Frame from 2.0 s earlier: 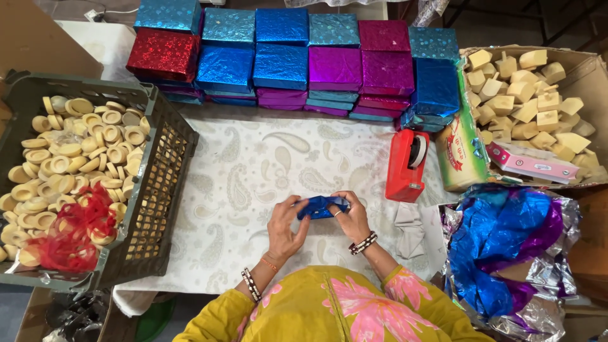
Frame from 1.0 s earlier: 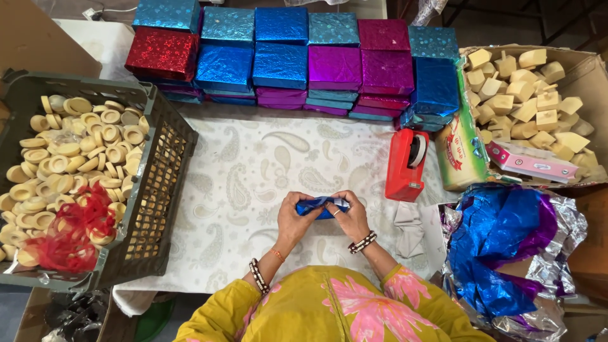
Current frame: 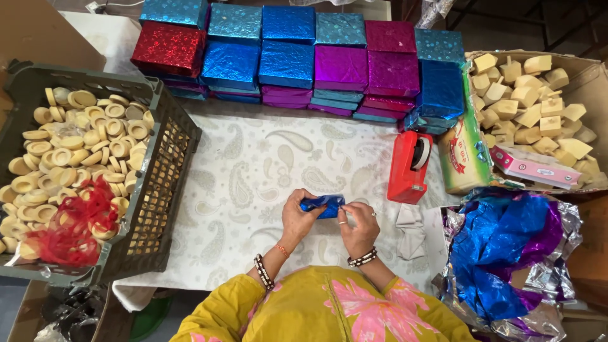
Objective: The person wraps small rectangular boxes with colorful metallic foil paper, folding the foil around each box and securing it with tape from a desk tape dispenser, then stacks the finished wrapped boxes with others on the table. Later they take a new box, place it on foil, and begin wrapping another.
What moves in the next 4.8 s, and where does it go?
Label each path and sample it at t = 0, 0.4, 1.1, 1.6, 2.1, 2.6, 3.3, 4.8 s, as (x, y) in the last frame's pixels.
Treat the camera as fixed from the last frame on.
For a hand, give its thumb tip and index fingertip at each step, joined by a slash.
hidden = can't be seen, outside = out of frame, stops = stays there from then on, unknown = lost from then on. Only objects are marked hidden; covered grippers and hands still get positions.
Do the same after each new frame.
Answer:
left hand: (324, 208)/(315, 203) (323, 206)/(313, 202) (324, 207)/(313, 202) (324, 207)/(315, 202) (322, 208)/(294, 198) (320, 210)/(310, 210) (312, 211)/(311, 201) (316, 216)/(316, 211)
right hand: (341, 211)/(344, 208) (340, 214)/(339, 206) (339, 207)/(347, 187) (341, 210)/(339, 203) stops

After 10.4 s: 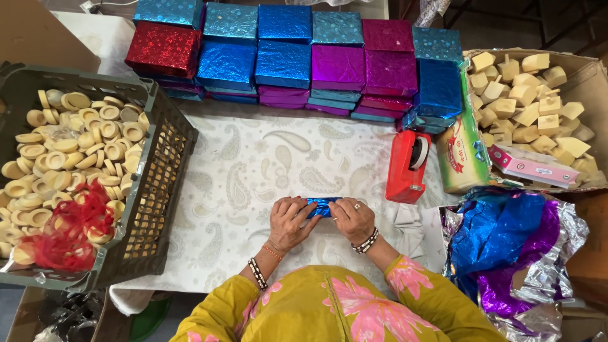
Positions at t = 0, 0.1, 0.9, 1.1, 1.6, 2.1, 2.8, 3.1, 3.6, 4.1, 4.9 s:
left hand: (319, 216)/(315, 204) (320, 218)/(315, 205) (318, 215)/(315, 205) (318, 213)/(314, 205) (316, 211)/(314, 207) (315, 211)/(313, 208) (316, 211)/(313, 207) (316, 212)/(313, 208) (316, 212)/(314, 206) (306, 213)/(309, 198) (311, 209)/(312, 203)
right hand: (333, 206)/(333, 204) (333, 206)/(333, 205) (334, 209)/(332, 205) (333, 208)/(333, 205) (336, 208)/(332, 206) (340, 208)/(336, 203) (341, 211)/(336, 204) (336, 212)/(336, 205) (328, 220)/(327, 203) stops

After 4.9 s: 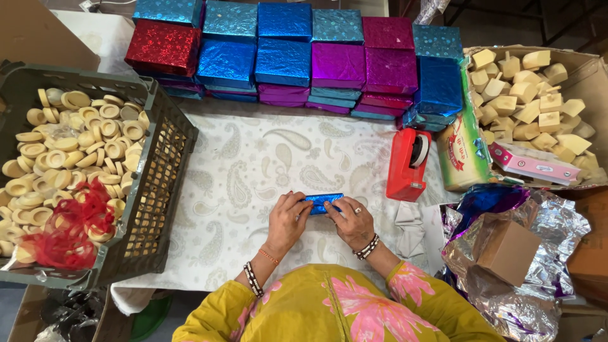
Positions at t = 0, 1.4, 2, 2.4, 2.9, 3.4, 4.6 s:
right hand: (328, 215)/(326, 203) (331, 216)/(330, 204) (340, 206)/(338, 198) (340, 207)/(338, 201) (367, 194)/(368, 190) (419, 183)/(425, 178) (420, 184)/(422, 178)

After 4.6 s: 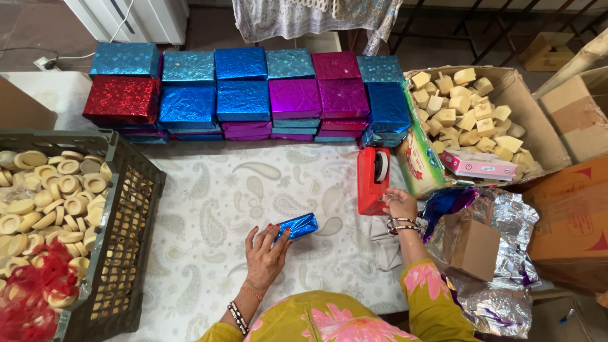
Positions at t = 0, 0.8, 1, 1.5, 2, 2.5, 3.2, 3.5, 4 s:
right hand: (385, 195)/(386, 190) (383, 205)/(388, 205) (383, 209)/(388, 207) (386, 200)/(381, 207) (381, 206)/(380, 208) (381, 206)/(381, 207) (316, 221)/(315, 222) (298, 225)/(300, 230) (298, 229)/(306, 231)

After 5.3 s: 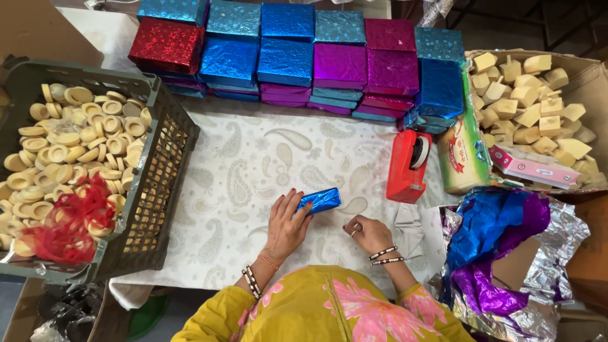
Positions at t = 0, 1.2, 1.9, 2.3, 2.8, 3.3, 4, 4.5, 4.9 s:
blue foil-wrapped box: (318, 201) (305, 205) (311, 208) (311, 214) (285, 194) (290, 194) (300, 200) (302, 183) (316, 100)
left hand: (310, 217)/(310, 204) (295, 219)/(288, 196) (293, 216)/(282, 209) (291, 224)/(285, 210) (265, 213)/(269, 206) (269, 211)/(272, 202) (276, 209)/(277, 201) (263, 186)/(256, 176) (256, 175)/(245, 154)
right hand: (345, 228)/(353, 228) (325, 216)/(331, 191) (315, 236)/(318, 219) (345, 218)/(343, 221) (347, 214)/(344, 220) (349, 209)/(344, 216) (332, 204)/(329, 202) (325, 197)/(330, 187) (342, 118)/(343, 114)

